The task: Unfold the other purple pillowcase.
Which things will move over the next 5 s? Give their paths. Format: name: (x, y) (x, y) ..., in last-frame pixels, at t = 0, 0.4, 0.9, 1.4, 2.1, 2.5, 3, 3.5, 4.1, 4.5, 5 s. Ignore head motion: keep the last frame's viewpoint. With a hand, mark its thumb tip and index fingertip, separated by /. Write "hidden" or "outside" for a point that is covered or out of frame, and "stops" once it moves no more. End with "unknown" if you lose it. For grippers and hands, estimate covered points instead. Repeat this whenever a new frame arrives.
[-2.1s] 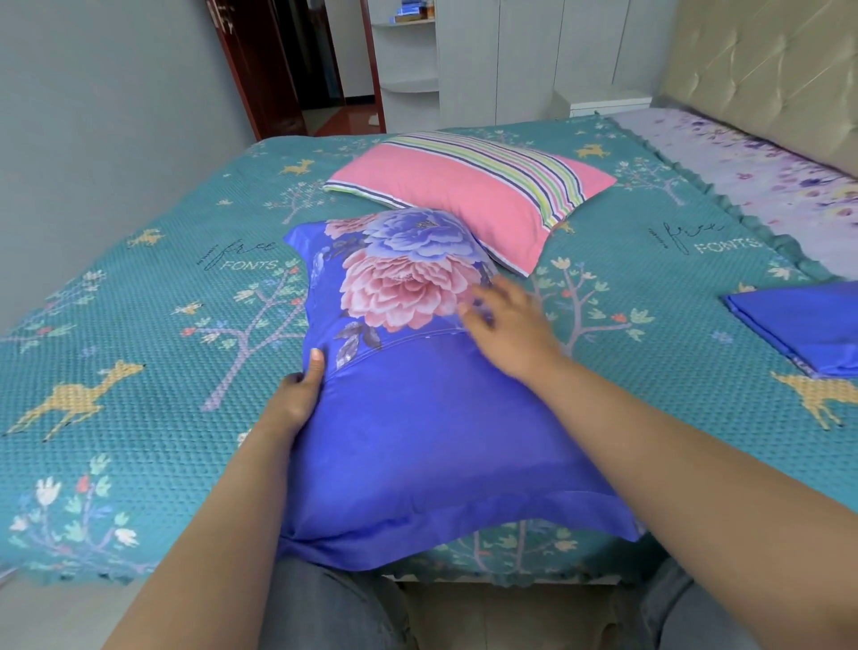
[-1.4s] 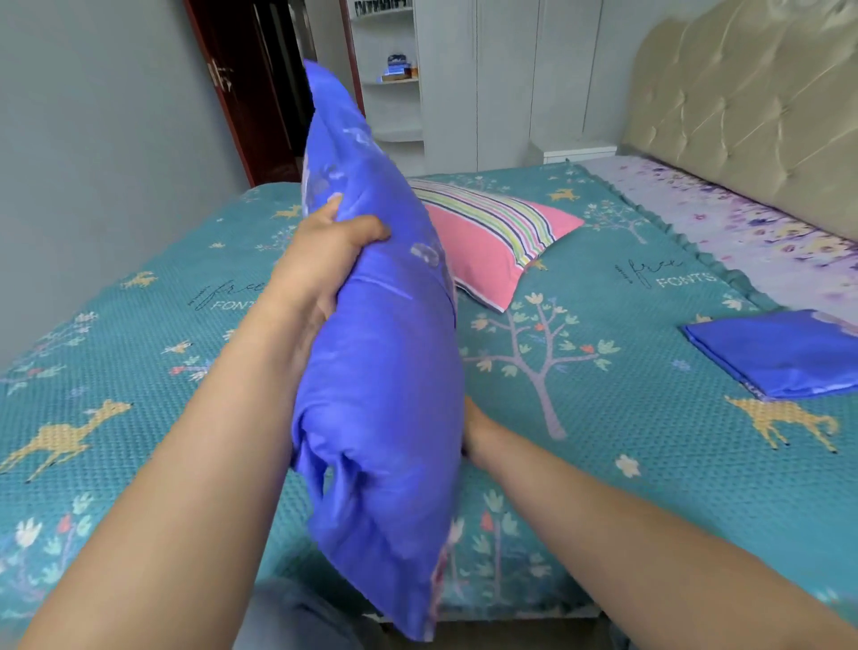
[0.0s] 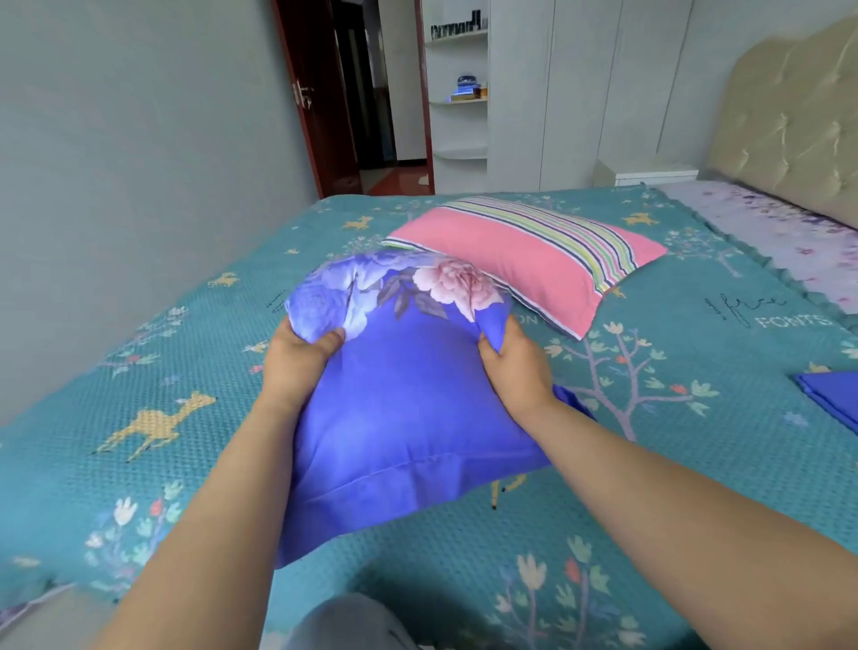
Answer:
purple floral pillow: (402, 348) (280, 297) (254, 338) stops
purple floral pillowcase: (834, 395) (834, 395) (834, 395) outside outside (715, 403) (638, 398) (627, 472) (633, 478) (590, 420) (612, 431)
left hand: (335, 326)/(320, 308) (245, 293)/(207, 273) (417, 382)/(412, 378) (601, 423)/(610, 422) (611, 416)/(606, 416) (607, 402)/(596, 383) (485, 345)/(494, 339) (506, 401)/(496, 409) (496, 386)/(517, 404) (368, 361)/(408, 351) (424, 379)/(390, 355)
right hand: (481, 333)/(497, 316) (321, 325)/(370, 316) (497, 400)/(502, 405) (847, 462)/outside (793, 398)/(790, 388) (629, 413)/(611, 375) (652, 369)/(659, 347) (604, 437)/(609, 423) (550, 432)/(552, 404) (724, 368)/(714, 364) (731, 393)/(763, 366)

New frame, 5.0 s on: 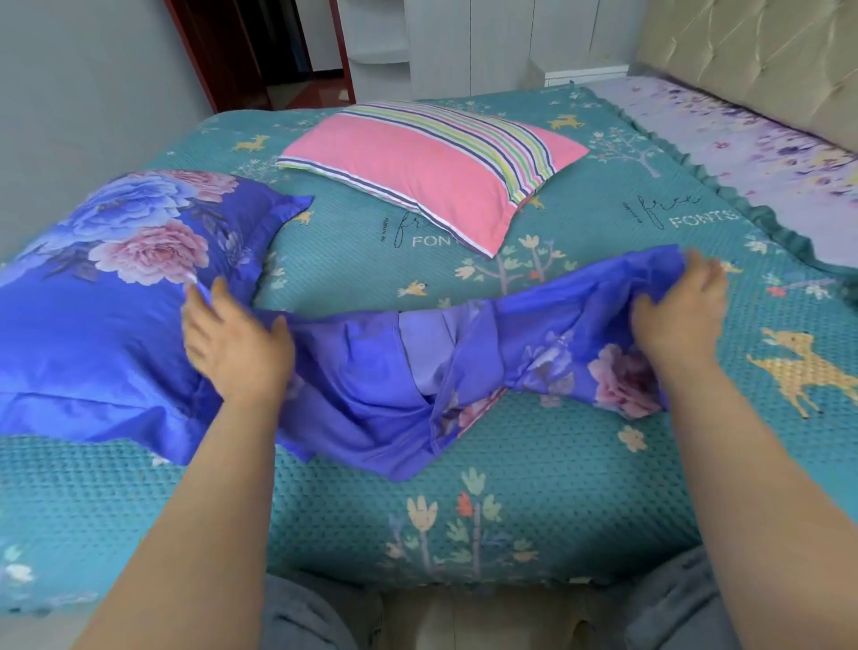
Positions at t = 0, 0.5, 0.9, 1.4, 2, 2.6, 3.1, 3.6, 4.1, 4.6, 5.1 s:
purple floral pillowcase: (463, 362) (453, 369) (476, 401) (495, 432) (495, 385) (416, 299) (303, 224) (415, 339) (426, 372) stops
left hand: (289, 318)/(242, 294) (404, 399)/(402, 378) (473, 379)/(452, 391) (432, 349)/(422, 336) (464, 357)/(442, 296) (124, 218)/(140, 212) outside (297, 271)/(298, 271) (325, 285)/(326, 281) (323, 258)/(327, 259) (318, 260)/(326, 255)
right hand: (632, 298)/(666, 264) (441, 391)/(456, 410) (525, 313)/(529, 325) (571, 377)/(521, 317) (522, 240)/(515, 257) (546, 267)/(557, 268) (408, 155)/(391, 187) (524, 268)/(537, 258) (406, 298)/(417, 339) (475, 245)/(479, 244) (477, 228)/(475, 224)

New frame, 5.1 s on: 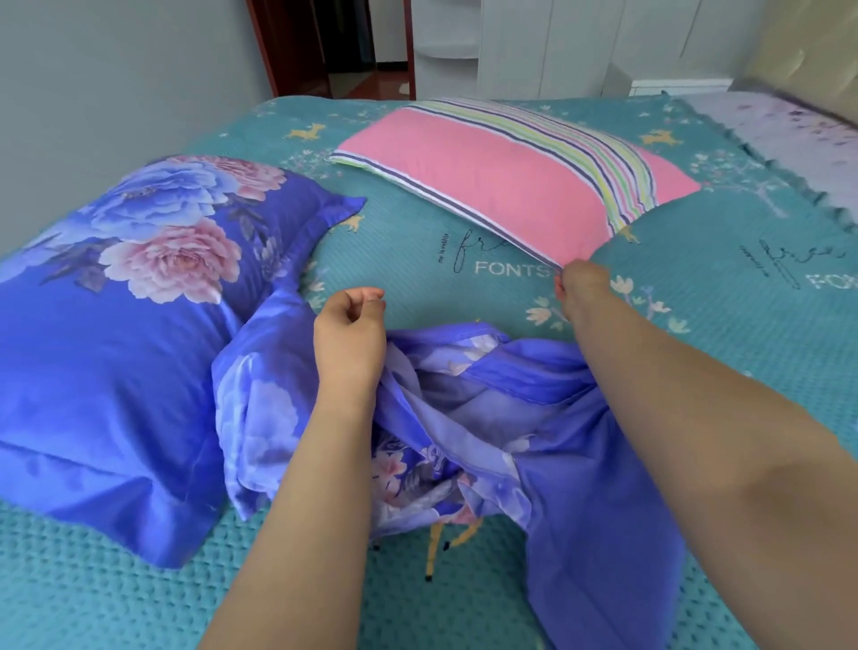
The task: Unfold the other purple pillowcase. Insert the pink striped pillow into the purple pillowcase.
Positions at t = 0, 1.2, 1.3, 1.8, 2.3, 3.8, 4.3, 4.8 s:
left hand: (370, 299)/(381, 293) (566, 232)/(548, 276) (560, 250)/(537, 278) (789, 188)/(777, 173) outside (744, 457)/(757, 382) (704, 402)/(698, 366) (731, 403)/(699, 334)
right hand: (567, 267)/(568, 263) outside (777, 388)/(825, 394) outside unknown

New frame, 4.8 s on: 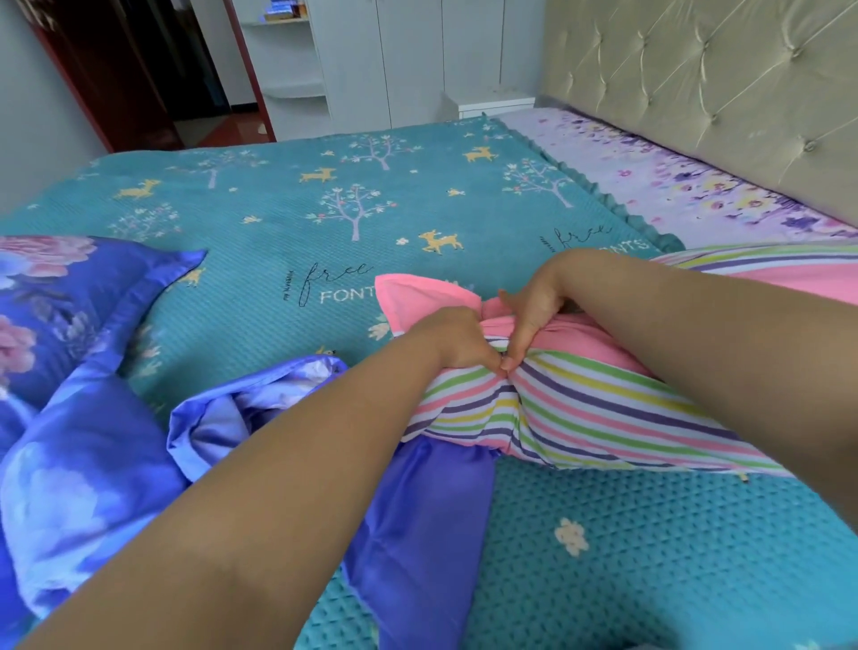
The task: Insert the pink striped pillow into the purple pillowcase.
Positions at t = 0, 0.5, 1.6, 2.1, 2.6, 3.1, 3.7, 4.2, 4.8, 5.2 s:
purple floral pillowcase: (241, 422) (241, 422) (241, 422) (310, 456) (250, 515) (190, 533) (156, 522) (174, 498) (204, 567) (241, 447)
pink striped pillow: (657, 375) (753, 385) (755, 435) (732, 434) (651, 456) (630, 477) (628, 462) (642, 464) (663, 486) (665, 460)
left hand: (505, 369)/(484, 319) (512, 425)/(501, 336) (464, 415)/(464, 392) (238, 439)/(233, 449) (222, 400)/(217, 408) (120, 431)/(118, 438) (147, 352)/(143, 356) (213, 351)/(242, 366) (267, 390)/(275, 362) (420, 435)/(446, 444)
right hand: (501, 377)/(503, 305) (522, 422)/(540, 362) (495, 443)/(497, 382) (486, 330)/(523, 292) (388, 433)/(406, 368) (370, 548)/(387, 508) (344, 592)/(335, 527) (314, 553)/(314, 491) (341, 561)/(295, 448) (335, 534)/(345, 493)

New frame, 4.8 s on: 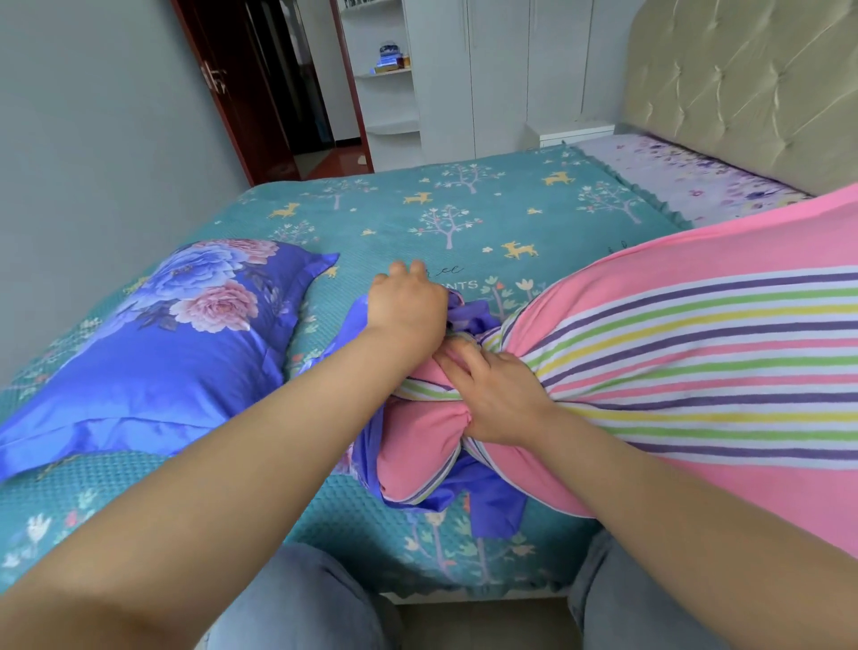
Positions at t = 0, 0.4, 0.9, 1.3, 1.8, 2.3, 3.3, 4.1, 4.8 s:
purple floral pillowcase: (369, 429) (395, 358) (362, 390) (399, 352) (424, 333) (429, 337) (448, 347) (410, 337) (408, 352)
pink striped pillow: (657, 375) (668, 373) (653, 374) (662, 367) (658, 369) (646, 368) (658, 361) (620, 366) (613, 362)
left hand: (433, 305)/(433, 296) (511, 335)/(525, 342) (407, 322)/(412, 309) (478, 353)/(445, 342) (367, 354)/(365, 338) (410, 391)/(398, 379) (481, 421)/(480, 414) (433, 356)/(432, 365) (424, 397)/(418, 379)
right hand: (458, 415)/(438, 345) (453, 404)/(455, 391) (457, 405)/(462, 324) (473, 361)/(483, 304) (460, 368)/(488, 310) (465, 345)/(497, 300) (510, 307)/(520, 283) (460, 416)/(440, 373) (424, 368)/(448, 383)

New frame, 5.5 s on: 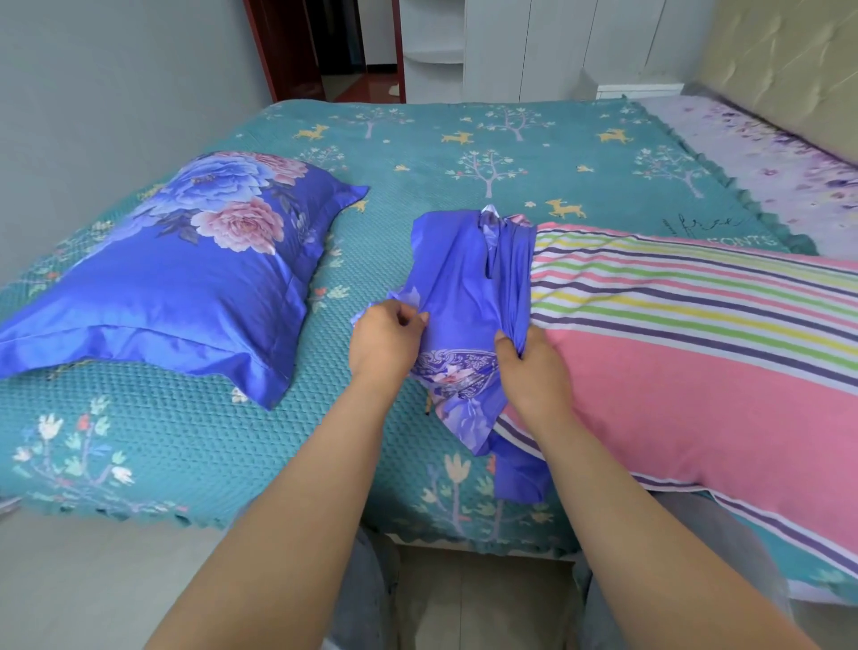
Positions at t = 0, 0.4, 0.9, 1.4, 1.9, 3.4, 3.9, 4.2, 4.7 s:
purple floral pillowcase: (463, 315) (476, 311) (457, 312) (444, 307) (433, 302) (448, 303) (449, 286) (477, 302) (445, 327)
pink striped pillow: (677, 342) (677, 342) (677, 342) (677, 342) (677, 342) (677, 342) (697, 325) (728, 322) (704, 360)
left hand: (418, 311)/(413, 325) (466, 291)/(463, 305) (459, 392)/(445, 388) (414, 376)/(404, 380) (415, 388)/(419, 389) (415, 330)/(398, 361) (378, 247)/(374, 265) (374, 264)/(375, 283) (334, 344)/(378, 331)
right hand: (503, 330)/(512, 337) (506, 321)/(501, 340) (468, 350)/(481, 370) (471, 351)/(479, 364) (427, 367)/(439, 375) (442, 378)/(472, 375) (542, 355)/(555, 367) (609, 353)/(618, 363) (469, 373)/(481, 324)

